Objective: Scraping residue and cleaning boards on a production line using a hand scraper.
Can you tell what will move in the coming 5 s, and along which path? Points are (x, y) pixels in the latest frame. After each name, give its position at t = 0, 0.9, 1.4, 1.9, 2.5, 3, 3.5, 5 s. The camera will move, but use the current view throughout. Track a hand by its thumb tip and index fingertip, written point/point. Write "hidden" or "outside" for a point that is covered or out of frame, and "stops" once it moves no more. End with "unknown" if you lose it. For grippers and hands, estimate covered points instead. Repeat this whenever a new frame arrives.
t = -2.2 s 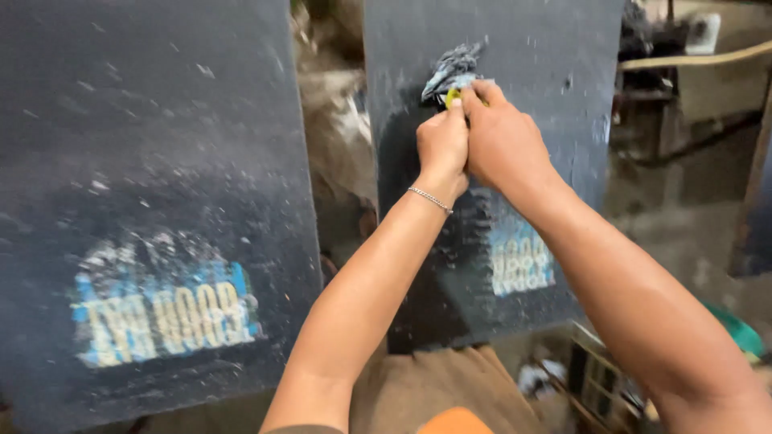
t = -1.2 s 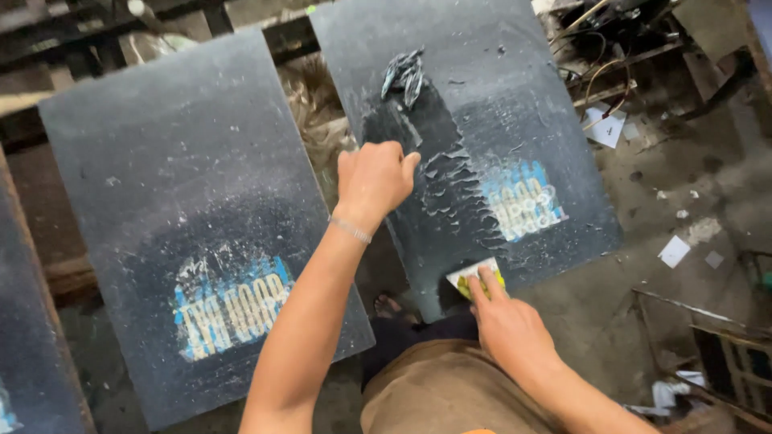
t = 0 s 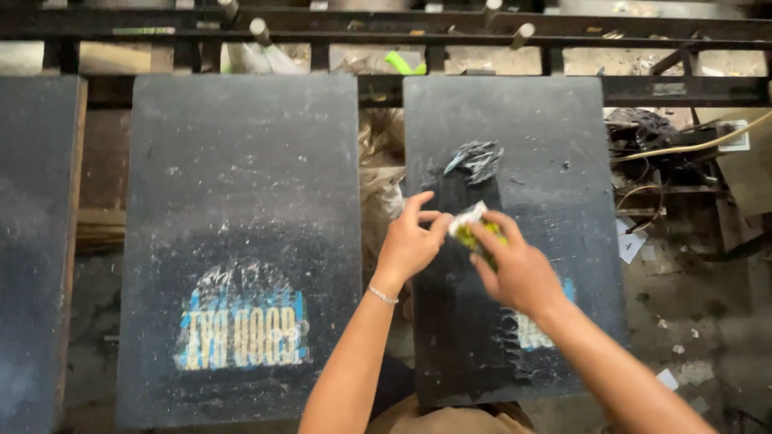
metal hand scraper with yellow handle: (475, 233) (534, 397) (532, 409) (526, 347) (515, 241) (562, 276) hidden (553, 415)
left hand: (450, 225)/(434, 204) (442, 207)/(493, 182) (522, 408)/(534, 424) (534, 348)/(546, 364) (512, 243)/(518, 255) (521, 192)/(527, 203) (489, 188)/(477, 171) (535, 414)/(543, 432)
right hand: (476, 263)/(469, 227) outside/(538, 395) outside/(529, 400) (524, 380)/(524, 345) (513, 261)/(509, 244) (547, 310)/(559, 270) (598, 396)/(618, 346) outside/(545, 403)

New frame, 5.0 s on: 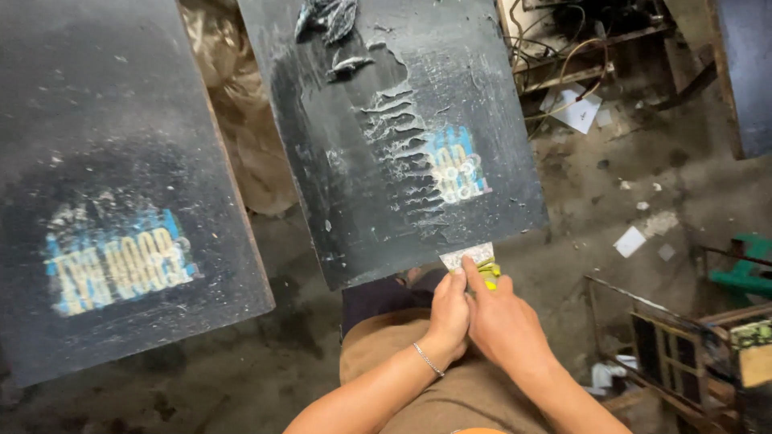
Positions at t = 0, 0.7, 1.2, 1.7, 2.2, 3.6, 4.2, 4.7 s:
metal hand scraper with yellow handle: (475, 266) (447, 160) (405, 59) (508, 228) (498, 239) (442, 93) (566, 256) (601, 244)
left hand: (461, 272)/(470, 285) (439, 179)/(453, 192) (400, 67)/(406, 83) (451, 173)/(444, 214) (485, 251)/(491, 269) (391, 22)/(408, 33) (546, 238)/(544, 225) (545, 275)/(527, 259)
right hand: (469, 301)/(467, 258) (431, 177)/(434, 151) (396, 84)/(395, 44) (506, 262)/(505, 220) (495, 275)/(490, 233) (434, 130)/(466, 62) (577, 273)/(544, 263) (615, 256)/(590, 246)

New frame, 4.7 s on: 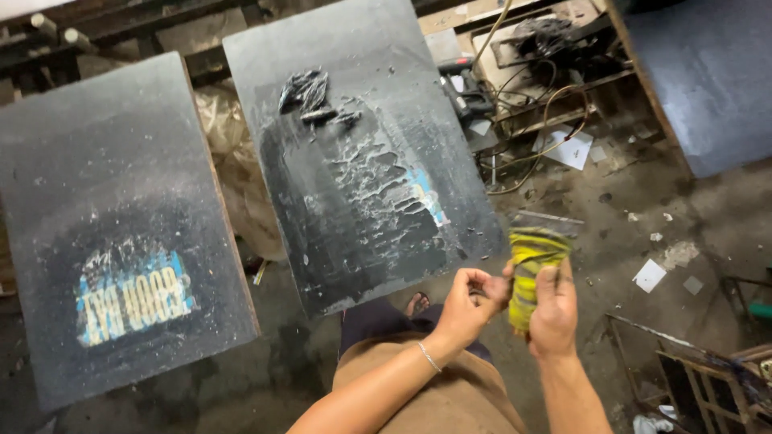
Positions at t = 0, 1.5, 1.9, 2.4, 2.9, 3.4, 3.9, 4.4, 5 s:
metal hand scraper with yellow handle: (534, 257) (393, 125) (412, 163) (501, 273) (472, 193) (399, 96) (445, 130) (504, 248) (407, 68)
left hand: (502, 294)/(489, 281) (391, 140)/(400, 145) (355, 115)/(376, 118) (498, 279)/(509, 298) (472, 201)/(487, 212) (399, 111)/(409, 112) (332, 96)/(369, 84) (493, 255)/(500, 268) (409, 84)/(419, 85)
right hand: (544, 266)/(529, 261) (395, 142)/(387, 121) (413, 190)/(408, 158) (501, 301)/(494, 267) (476, 216)/(469, 199) (407, 117)/(391, 97) (452, 159)/(440, 128) (501, 272)/(498, 237) (416, 86)/(399, 65)

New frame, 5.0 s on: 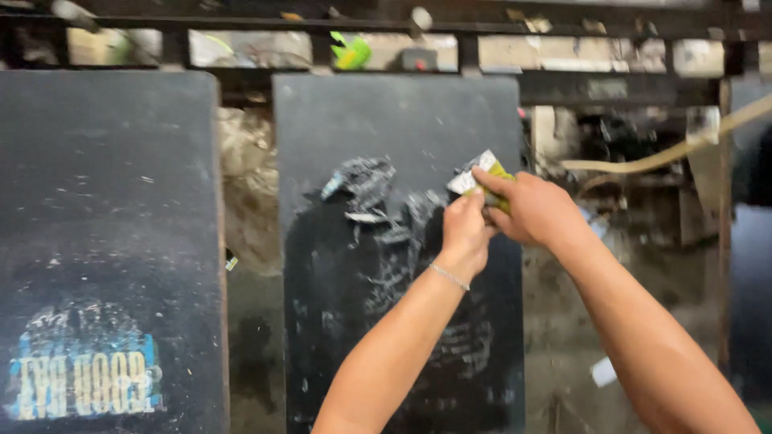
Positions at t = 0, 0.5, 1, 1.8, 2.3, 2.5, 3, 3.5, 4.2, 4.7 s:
metal hand scraper with yellow handle: (485, 181) (509, 253) (524, 409) (479, 343) (459, 286) (471, 313) (499, 383) (476, 356) (451, 277) (515, 364)
left hand: (478, 193)/(489, 199) (405, 183)/(437, 174) (434, 277)/(445, 256) (394, 238)/(379, 231) (396, 221)/(409, 195) (466, 275)/(465, 251) (475, 392)/(458, 410) (454, 358)/(465, 366) (437, 270)/(440, 268) (498, 394)/(498, 428)
right hand: (491, 216)/(479, 178) (518, 290)/(515, 221) outside/(520, 391) (474, 373)/(471, 334) (458, 320)/(451, 277) (466, 344)/(463, 295) (492, 418)/(492, 371) (470, 389)/(467, 350) (448, 317)/(444, 271) (507, 397)/(508, 353)

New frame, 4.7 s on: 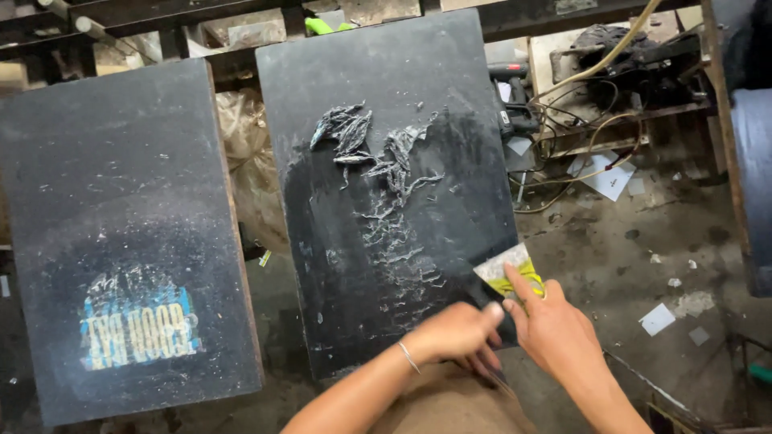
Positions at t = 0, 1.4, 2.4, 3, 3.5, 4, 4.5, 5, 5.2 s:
metal hand scraper with yellow handle: (513, 276) (514, 285) (449, 263) (416, 219) (468, 343) (436, 319) (398, 242) (417, 288) (459, 325)
left hand: (496, 302)/(501, 335) (432, 204)/(445, 219) (438, 274)/(446, 281) (403, 214)/(410, 213) (443, 356)/(440, 383) (424, 328)/(431, 342) (389, 254)/(396, 262) (385, 248)/(392, 244) (425, 337)/(421, 374)
right hand: (508, 307)/(506, 268) (513, 314)/(516, 264) (439, 284)/(445, 270) (410, 247)/(406, 217) (466, 376)/(465, 331) (428, 349)/(429, 313) (392, 271)/(393, 237) (418, 318)/(424, 267) (456, 355)/(458, 309)

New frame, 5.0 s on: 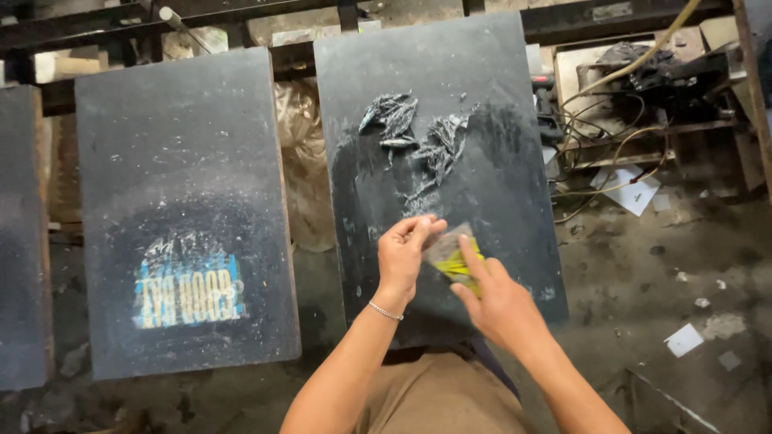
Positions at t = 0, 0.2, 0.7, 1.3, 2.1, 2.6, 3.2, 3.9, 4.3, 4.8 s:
metal hand scraper with yellow handle: (457, 259) (495, 299) (460, 342) (435, 304) (440, 241) (446, 282) (433, 196) (437, 229) (442, 230) (456, 208)
left hand: (428, 220)/(434, 218) (466, 303)/(459, 341) (447, 340)/(462, 346) (425, 300)/(440, 317) (436, 243)/(453, 249) (438, 282)/(449, 296) (431, 204)/(446, 210) (433, 236)/(447, 242) (437, 230)/(455, 239) (450, 213)/(466, 223)
right hand: (458, 286)/(465, 239) (493, 326)/(495, 284) (477, 396)/(458, 345) (439, 346)/(434, 306) (441, 279)/(437, 238) (456, 321)/(445, 280) (438, 230)/(430, 196) (438, 258)/(435, 244) (443, 263)/(439, 227) (451, 232)/(453, 216)

